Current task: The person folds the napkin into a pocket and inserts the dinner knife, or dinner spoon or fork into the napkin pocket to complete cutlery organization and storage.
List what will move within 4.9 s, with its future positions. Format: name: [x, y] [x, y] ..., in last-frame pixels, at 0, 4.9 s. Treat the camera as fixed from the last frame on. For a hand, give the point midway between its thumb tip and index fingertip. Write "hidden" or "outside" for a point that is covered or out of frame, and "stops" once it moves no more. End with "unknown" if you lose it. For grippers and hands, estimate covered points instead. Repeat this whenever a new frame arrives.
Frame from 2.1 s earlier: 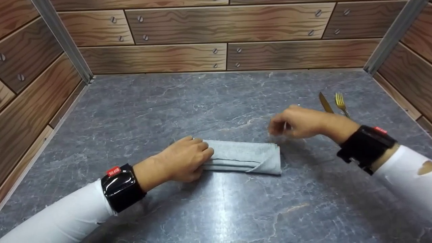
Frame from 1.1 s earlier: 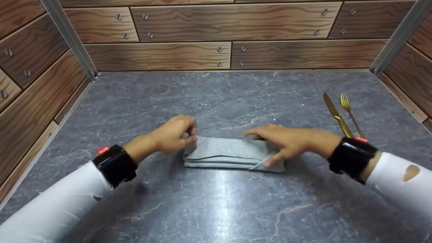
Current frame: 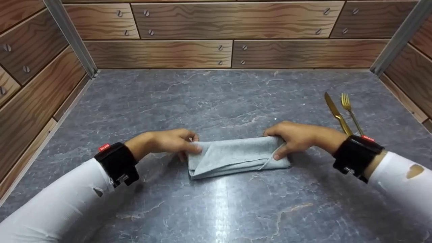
light gray cloth napkin: [238, 157] [248, 151]
gold dinner knife: [340, 118] [323, 102]
left hand: [206, 152] [257, 191]
right hand: [273, 155] [319, 98]

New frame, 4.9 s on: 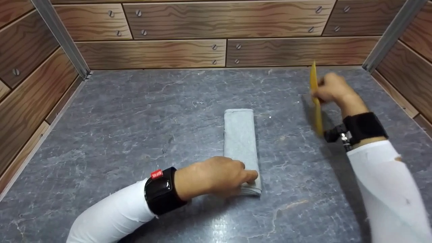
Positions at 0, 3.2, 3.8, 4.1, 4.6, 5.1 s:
gold dinner knife: [317, 99] [336, 123] stops
gold fork: hidden [292, 74] [234, 103] [233, 126] [235, 131] [233, 131]
right hand: [313, 95] [293, 72] [238, 101] [237, 115] [238, 121] [252, 115]

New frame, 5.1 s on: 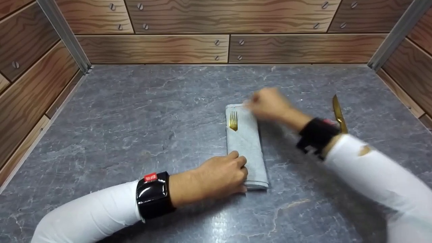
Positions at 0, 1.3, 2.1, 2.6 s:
gold dinner knife: [341, 120] [332, 119] [250, 121] [252, 137]
left hand: [247, 183] [242, 183] [258, 181] [260, 182]
right hand: [254, 112] [332, 117] [253, 125] [256, 139]

